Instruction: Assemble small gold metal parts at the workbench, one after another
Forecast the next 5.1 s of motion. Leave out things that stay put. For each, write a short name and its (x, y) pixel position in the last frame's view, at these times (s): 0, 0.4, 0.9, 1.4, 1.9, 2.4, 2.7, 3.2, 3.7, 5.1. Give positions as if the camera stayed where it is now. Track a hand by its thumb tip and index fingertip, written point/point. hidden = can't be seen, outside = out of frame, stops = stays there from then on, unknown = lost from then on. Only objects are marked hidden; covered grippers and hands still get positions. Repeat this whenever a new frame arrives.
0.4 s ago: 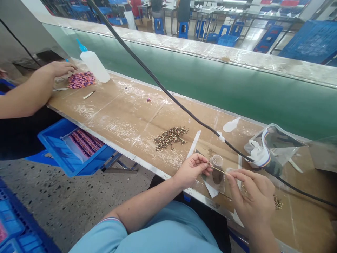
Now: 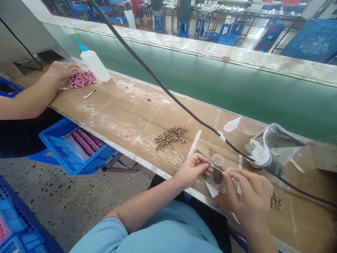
thin wooden applicator stick: (217, 169) (217, 169) (218, 167) (222, 161) (233, 196) (233, 196) (233, 196) (233, 196) (233, 196) hidden
small gold bell-shaped part: (210, 164) (209, 164) (210, 165) (212, 166) (212, 167) (214, 175) (214, 175) (215, 176) (214, 176) (215, 180)
tiny gold metal fitting: hidden hidden hidden hidden hidden hidden hidden hidden (251, 193) (220, 181)
left hand: (212, 163)/(206, 163) (213, 164)/(206, 163) (214, 165)/(208, 164) (215, 166)/(208, 164) (215, 168)/(209, 167) (217, 177)/(211, 175) (216, 177)/(210, 175) (216, 177)/(211, 176) (216, 177)/(210, 176) (219, 181)/(212, 179)
right hand: (226, 173)/(228, 174) (224, 173)/(226, 174) (227, 170)/(230, 171) (225, 161)/(225, 163) (270, 194)/(267, 196) (261, 199)/(257, 201) (262, 200)/(256, 200) (256, 195)/(251, 198) (255, 194)/(251, 197) (223, 184)/(220, 181)

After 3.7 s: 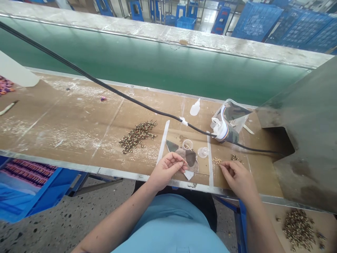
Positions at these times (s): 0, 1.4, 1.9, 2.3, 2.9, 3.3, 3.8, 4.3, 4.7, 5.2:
tiny gold metal fitting: (219, 164) (191, 163) (191, 164) (191, 164) (191, 164) (191, 164) (192, 164) (189, 166) stops
left hand: (185, 162)/(182, 162) (187, 164)/(184, 164) (187, 166)/(185, 165) (188, 166)/(185, 165) (190, 168)/(187, 168) (190, 168)/(188, 169) (188, 166)/(186, 166) stops
right hand: (221, 164)/(220, 167) (193, 166)/(191, 164) (194, 166)/(192, 165) (193, 166)/(192, 165) (194, 166)/(193, 165) (193, 166)/(193, 166) (195, 166)/(193, 166) (192, 168)/(191, 169) (191, 168)/(190, 169) (191, 169)/(188, 168)

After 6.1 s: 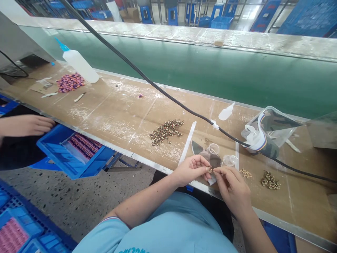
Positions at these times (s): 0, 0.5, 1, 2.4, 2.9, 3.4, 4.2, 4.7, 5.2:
thin wooden applicator stick: hidden hidden hidden (224, 182) (224, 182) (224, 182) (212, 152) (211, 152) (218, 152)
left hand: (214, 168)/(208, 167) (215, 169)/(209, 168) (214, 170)/(209, 170) (217, 174)/(212, 171) (205, 168)/(206, 169) (168, 143)/(170, 143) (208, 157)/(205, 155) stops
right hand: (217, 173)/(214, 172) (216, 173)/(213, 172) (215, 175)/(213, 171) (262, 182)/(260, 183) unknown

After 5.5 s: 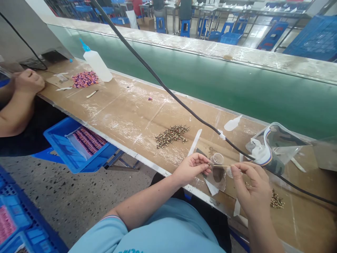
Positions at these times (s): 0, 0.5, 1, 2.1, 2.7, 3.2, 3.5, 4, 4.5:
thin wooden applicator stick: (222, 166) (218, 165) (218, 167) (231, 194) (231, 194) hidden hidden hidden hidden
small gold bell-shaped part: (210, 164) (209, 164) (210, 166) (213, 171) (215, 176) stops
tiny gold metal fitting: hidden hidden hidden hidden (247, 187) (222, 182) (216, 176) (216, 178) (218, 180)
left hand: (213, 166)/(207, 163) (214, 166)/(207, 164) (214, 167)/(207, 165) (217, 172)/(210, 169) (219, 176)/(212, 174) stops
right hand: (234, 167)/(232, 167) (228, 167)/(226, 167) (226, 168)/(225, 168) (256, 193)/(253, 196) (251, 191)/(248, 191) (226, 184)/(224, 184) (219, 181)/(217, 177) (220, 184)/(217, 179) (222, 183)/(218, 182)

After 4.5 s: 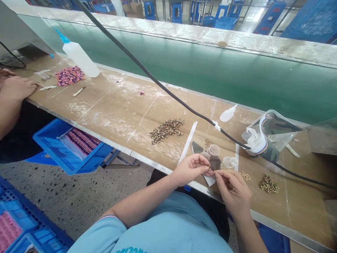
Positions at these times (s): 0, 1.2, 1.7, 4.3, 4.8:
left hand: (213, 167)/(207, 165) (213, 168)/(207, 166) (213, 168)/(207, 166) (178, 138)/(182, 138) (178, 136)/(181, 139)
right hand: (218, 174)/(215, 173) (215, 178)/(210, 168) (218, 176)/(213, 168) unknown

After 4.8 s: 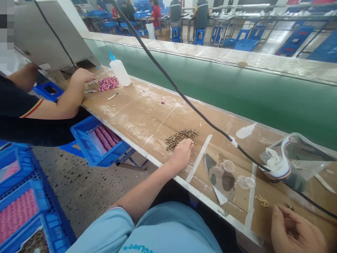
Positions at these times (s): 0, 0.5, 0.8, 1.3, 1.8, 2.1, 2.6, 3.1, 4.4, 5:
thin wooden applicator stick: (238, 206) (230, 173) (230, 169) (233, 170) (227, 173) (225, 173) (225, 174) (235, 171) (239, 205) (239, 205)
small gold bell-shaped part: (194, 143) (217, 171) (215, 170) (216, 170) (217, 171) (216, 171) (217, 172) (217, 172) (224, 184) (226, 187)
tiny gold metal fitting: hidden hidden hidden hidden hidden hidden hidden hidden (263, 201) (255, 204)
left hand: (193, 146)/(194, 150) (221, 174)/(217, 170) (220, 172)/(215, 169) (220, 172)/(215, 170) (219, 172)/(215, 170) (219, 172)/(215, 170) (220, 173)/(215, 172) (220, 173)/(215, 172) (228, 186)/(221, 182) (230, 188)/(222, 184)

